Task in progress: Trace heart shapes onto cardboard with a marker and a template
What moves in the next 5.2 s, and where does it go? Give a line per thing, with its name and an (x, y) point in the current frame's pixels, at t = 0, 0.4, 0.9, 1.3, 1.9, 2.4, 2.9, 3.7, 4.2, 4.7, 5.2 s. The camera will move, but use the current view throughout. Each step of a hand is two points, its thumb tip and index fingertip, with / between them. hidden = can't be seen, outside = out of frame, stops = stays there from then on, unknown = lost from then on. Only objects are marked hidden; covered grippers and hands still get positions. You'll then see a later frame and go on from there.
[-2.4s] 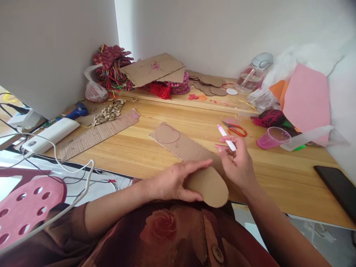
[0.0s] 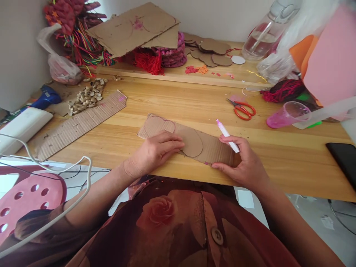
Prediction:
white marker with pink tip: (228, 136) (228, 136) (227, 137) (227, 136) (211, 118) (203, 120) (204, 120) (203, 120) (200, 123) stops
left hand: (179, 148)/(185, 146) (184, 151)/(188, 148) (185, 150)/(189, 148) (184, 151)/(188, 148) (182, 150)/(189, 147) (180, 152)/(189, 146) (180, 152)/(189, 148) (184, 151)/(190, 148) (182, 155)/(189, 148) (173, 150)/(179, 142) (175, 150)/(179, 142)
right hand: (212, 163)/(223, 140) (213, 163)/(223, 141) (213, 162)/(223, 141) (214, 162)/(223, 141) (208, 136)/(206, 124) (204, 137)/(198, 123) (203, 137)/(199, 123) (203, 136)/(199, 124) (201, 138)/(195, 126) stops

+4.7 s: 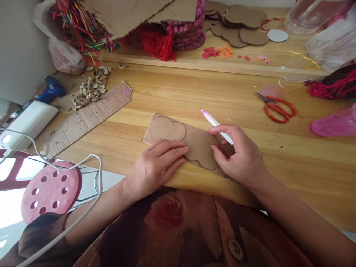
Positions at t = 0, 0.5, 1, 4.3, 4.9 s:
left hand: (183, 159)/(190, 150) (185, 159)/(190, 150) (183, 158)/(187, 153) outside (186, 160)/(186, 148)
right hand: (216, 146)/(211, 133) (215, 145)/(211, 133) (215, 145)/(211, 133) (215, 144)/(218, 126) (214, 146)/(215, 131)

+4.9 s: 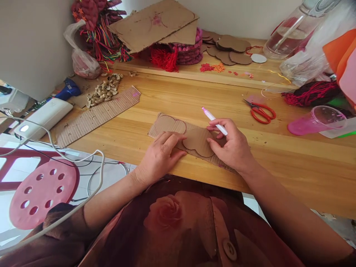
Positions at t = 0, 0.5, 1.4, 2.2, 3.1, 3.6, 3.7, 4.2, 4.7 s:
white marker with pink tip: (214, 121) (213, 122) (212, 122) (210, 122) (208, 123) stops
left hand: (185, 151)/(186, 139) (187, 150)/(188, 140) (185, 161)/(191, 151) (182, 160)/(189, 153) (182, 151)/(188, 146) (179, 150)/(186, 144) (179, 150)/(186, 144) (179, 151)/(187, 145) (181, 150)/(190, 145)
right hand: (210, 139)/(210, 125) (209, 140)/(209, 126) (207, 141)/(208, 126) (204, 142)/(205, 127) (202, 143)/(204, 128) stops

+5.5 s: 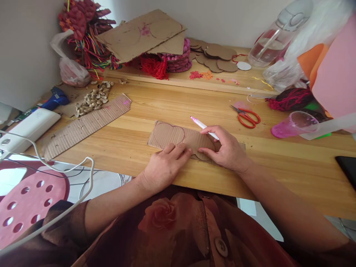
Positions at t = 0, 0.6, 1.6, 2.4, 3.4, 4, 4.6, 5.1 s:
left hand: (181, 157)/(189, 151) (180, 156)/(189, 150) (182, 156)/(188, 152) (194, 156)/(203, 147) (197, 155)/(203, 146) (194, 145)/(202, 152) (198, 157)/(202, 150) (197, 158)/(202, 149)
right hand: (199, 148)/(201, 134) (199, 148)/(201, 134) (198, 148)/(201, 133) (209, 144)/(205, 128) (209, 143)/(205, 129) (209, 144)/(204, 130) (212, 141)/(207, 128) (212, 140)/(207, 129)

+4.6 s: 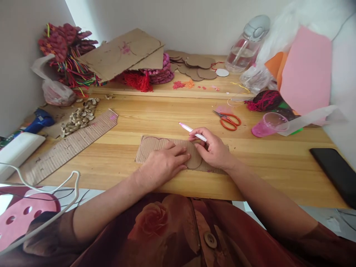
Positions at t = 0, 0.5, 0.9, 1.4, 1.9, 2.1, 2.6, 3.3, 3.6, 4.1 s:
white marker with pink tip: (192, 132) (193, 132) (193, 133) (192, 134) (191, 133) (191, 133) (191, 133) (329, 121) (312, 120) (280, 119)
left hand: (185, 164)/(189, 157) (184, 165)/(188, 156) (185, 166)/(189, 157) (182, 169)/(188, 157) (183, 168)/(188, 157) (182, 167)/(188, 156) (181, 166)/(187, 157) (173, 160)/(187, 158) stops
right hand: (197, 147)/(191, 136) (197, 147)/(191, 137) (197, 146)/(191, 137) (193, 149)/(189, 138) (192, 149)/(189, 138) (192, 149)/(188, 138) (192, 149)/(189, 138) (355, 105)/(322, 115) (317, 109)/(310, 117) (274, 115)/(274, 124)

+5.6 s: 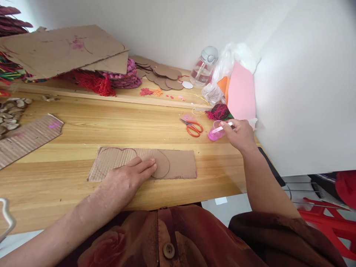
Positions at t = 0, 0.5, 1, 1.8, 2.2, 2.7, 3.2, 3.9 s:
white marker with pink tip: (222, 128) (230, 128) (191, 133) (122, 152) (122, 153) (132, 143) (127, 148) (147, 137)
left hand: (135, 173)/(155, 168) (143, 182)/(159, 167) (154, 182)/(160, 166) (153, 178)/(156, 168) stops
right hand: (222, 123)/(222, 128) (230, 120)/(231, 127) (190, 130)/(189, 129) (112, 151)/(124, 155) (112, 152)/(124, 155) (124, 141)/(131, 143) (117, 145)/(127, 148) (141, 134)/(147, 137)

